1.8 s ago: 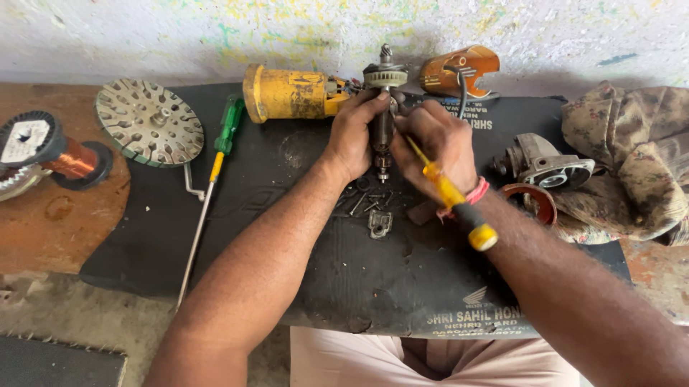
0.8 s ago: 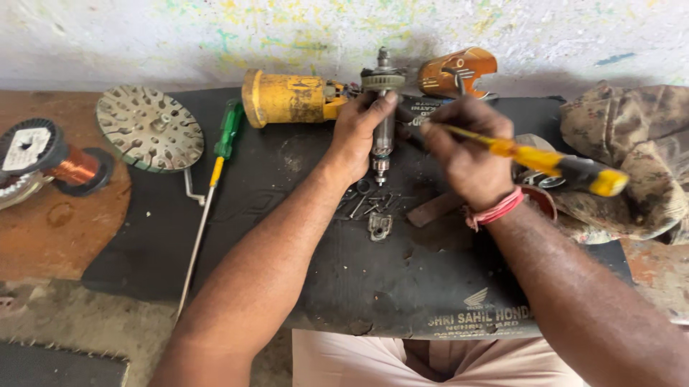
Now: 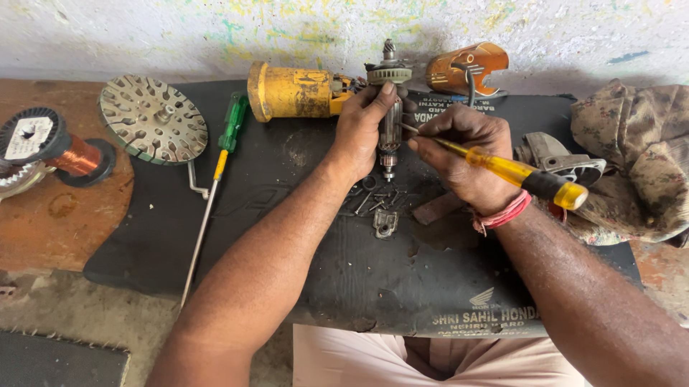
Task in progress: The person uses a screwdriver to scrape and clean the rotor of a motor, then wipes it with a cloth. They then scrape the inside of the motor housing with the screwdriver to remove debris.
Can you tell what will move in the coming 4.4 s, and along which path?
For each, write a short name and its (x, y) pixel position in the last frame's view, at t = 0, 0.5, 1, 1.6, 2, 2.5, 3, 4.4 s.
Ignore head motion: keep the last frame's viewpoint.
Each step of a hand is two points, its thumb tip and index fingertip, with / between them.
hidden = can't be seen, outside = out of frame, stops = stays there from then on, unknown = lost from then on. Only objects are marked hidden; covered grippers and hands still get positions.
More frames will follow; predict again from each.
motor rotor with fan: (390, 114) (389, 115) (389, 115) (389, 115) (389, 117) (388, 114) (388, 118) (398, 90)
yellow-handled screwdriver: (490, 163) (458, 189) (418, 196) (416, 195) (417, 196) (420, 222) (411, 193) (481, 153)
left hand: (387, 87)/(400, 95) (387, 87)/(401, 98) (390, 85)/(403, 95) (388, 87)/(402, 99) (387, 87)/(401, 97) (384, 88)/(399, 97) (387, 88)/(402, 97) (409, 82)/(413, 67)
right hand: (415, 144)/(428, 143) (415, 160)/(413, 149) (401, 161)/(402, 146) (398, 161)/(403, 151) (397, 163)/(405, 152) (397, 163)/(402, 155) (394, 153)/(401, 145) (404, 146)/(407, 123)

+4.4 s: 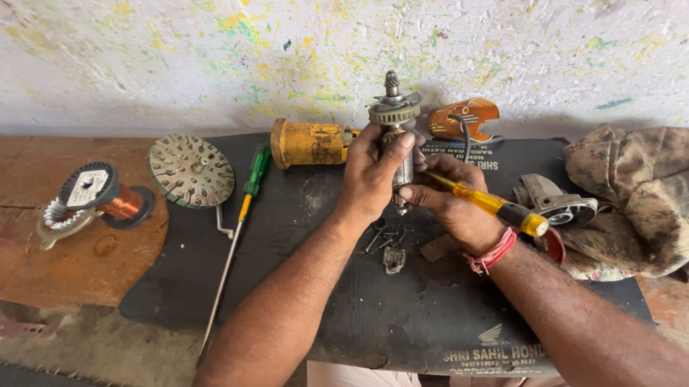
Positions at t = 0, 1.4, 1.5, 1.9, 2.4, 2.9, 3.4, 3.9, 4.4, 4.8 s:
motor rotor with fan: (398, 145) (402, 137) (404, 139) (389, 150) (393, 157) stops
yellow-handled screwdriver: (476, 198) (455, 211) (456, 210) (507, 198) (481, 207) (460, 220) (448, 225) (428, 236) (430, 252) (427, 250)
left hand: (407, 139)/(411, 126) (421, 156)/(413, 122) (420, 166)/(419, 122) (383, 134)/(397, 131) (388, 137)/(402, 147) (387, 136)/(403, 145) (394, 138)/(407, 139) (388, 139)/(405, 140) stops
right hand: (405, 193)/(408, 173) (414, 187)/(423, 163) (412, 188)/(425, 163) (443, 156)/(437, 159) (423, 185)/(433, 179) (414, 192)/(425, 191) (410, 188)/(420, 190) (403, 201)/(411, 198) (403, 208)/(417, 210) (402, 207)/(415, 210)

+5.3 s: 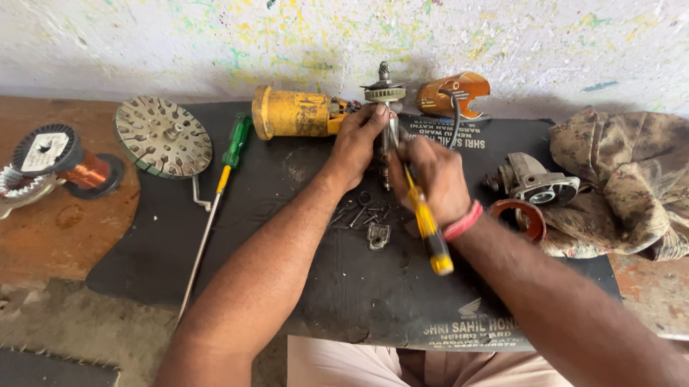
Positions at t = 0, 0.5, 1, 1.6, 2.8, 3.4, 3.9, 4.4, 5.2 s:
yellow-handled screwdriver: (418, 201) (426, 194) (438, 196) (465, 170) (452, 176) (492, 156) (483, 172) (461, 186) (412, 197)
left hand: (383, 109)/(399, 112) (384, 106)/(401, 107) (382, 106)/(399, 106) (379, 106)/(394, 98) (383, 101)/(404, 91) (381, 104)/(388, 99) (387, 111)/(396, 112) stops
right hand: (390, 158)/(403, 159) (397, 152)/(410, 154) (399, 155)/(410, 158) (424, 128)/(426, 115) (393, 171)/(397, 150) (435, 134)/(433, 133) (422, 152)/(421, 149) (415, 160)/(420, 153) (393, 164)/(405, 161)

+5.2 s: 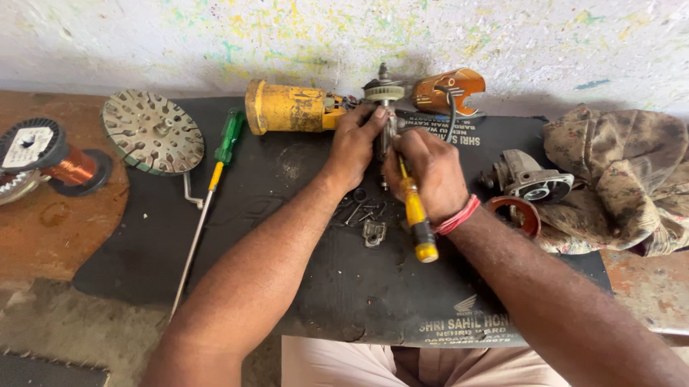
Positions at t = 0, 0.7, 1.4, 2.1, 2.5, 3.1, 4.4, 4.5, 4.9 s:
motor rotor with fan: (385, 127) (388, 126) (387, 128) (387, 125) (386, 109) (392, 113) (384, 126) stops
yellow-handled screwdriver: (410, 193) (417, 205) (440, 188) (477, 165) (448, 176) (444, 182) (491, 165) (487, 167) (480, 172)
left hand: (386, 107)/(397, 108) (381, 112)/(391, 114) (384, 108)/(393, 110) (385, 105)/(397, 103) (410, 139)/(400, 89) (401, 118)/(405, 95) (376, 106)/(391, 112) stops
right hand: (392, 160)/(403, 158) (396, 164)/(404, 161) (402, 148)/(408, 144) (430, 122)/(426, 125) (383, 176)/(387, 166) (386, 178)/(391, 166) (424, 145)/(416, 142) (422, 148)/(424, 144) (409, 155)/(418, 157)

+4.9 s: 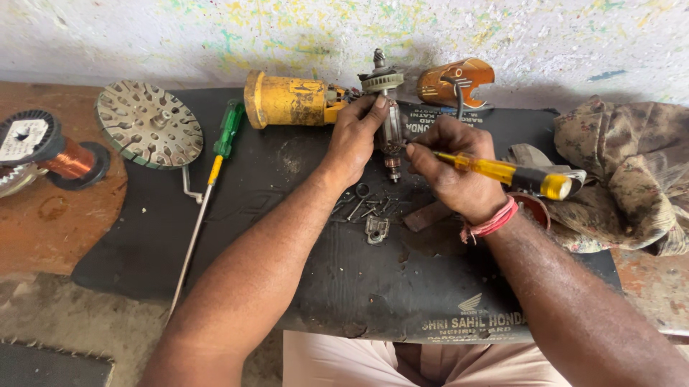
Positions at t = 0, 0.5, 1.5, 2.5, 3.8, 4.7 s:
yellow-handled screwdriver: (487, 168) (468, 188) (430, 194) (438, 200) (453, 195) (450, 178)
left hand: (382, 101)/(394, 104) (385, 101)/(397, 106) (392, 104)/(401, 103) (389, 104)/(397, 102) (385, 103)/(396, 106) (412, 138)/(402, 84)
right hand: (413, 150)/(422, 151) (409, 153)/(424, 158) (401, 146)/(412, 145) (401, 149)/(415, 149) (406, 167)/(418, 168) (393, 172)/(398, 151)

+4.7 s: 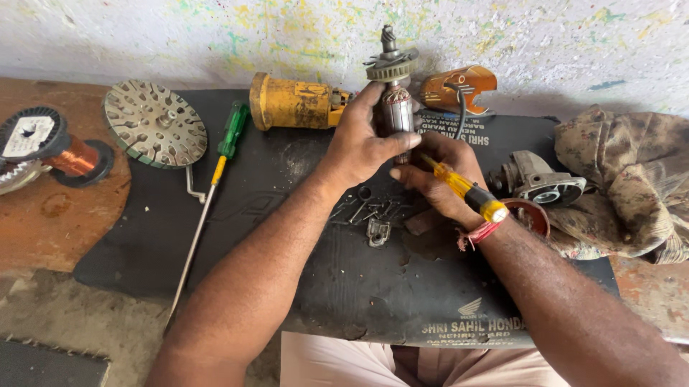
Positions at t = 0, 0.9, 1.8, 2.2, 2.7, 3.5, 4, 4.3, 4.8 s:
motor rotor with fan: (396, 108) (388, 125) (388, 125) (387, 125) (389, 125) (408, 116) (404, 114) stops
yellow-handled screwdriver: (454, 181) (459, 173) (491, 173) (497, 163) (470, 181) (504, 174) (547, 181) (545, 175) (498, 196)
left hand: (417, 140)/(408, 86) (395, 109)/(399, 114) (382, 102)/(397, 109) (382, 102)/(396, 110) (385, 104)/(396, 109) (421, 129)/(415, 107) (423, 133)/(399, 74) (423, 132)/(399, 72) (417, 130)/(395, 75)
right hand: (397, 174)/(402, 154) (408, 161)/(416, 152) (418, 150)/(423, 154) (426, 140)/(429, 153) (415, 140)/(423, 147) (462, 114)/(458, 105) (483, 132)/(477, 131) (479, 120)/(468, 127) (452, 128)/(451, 126)

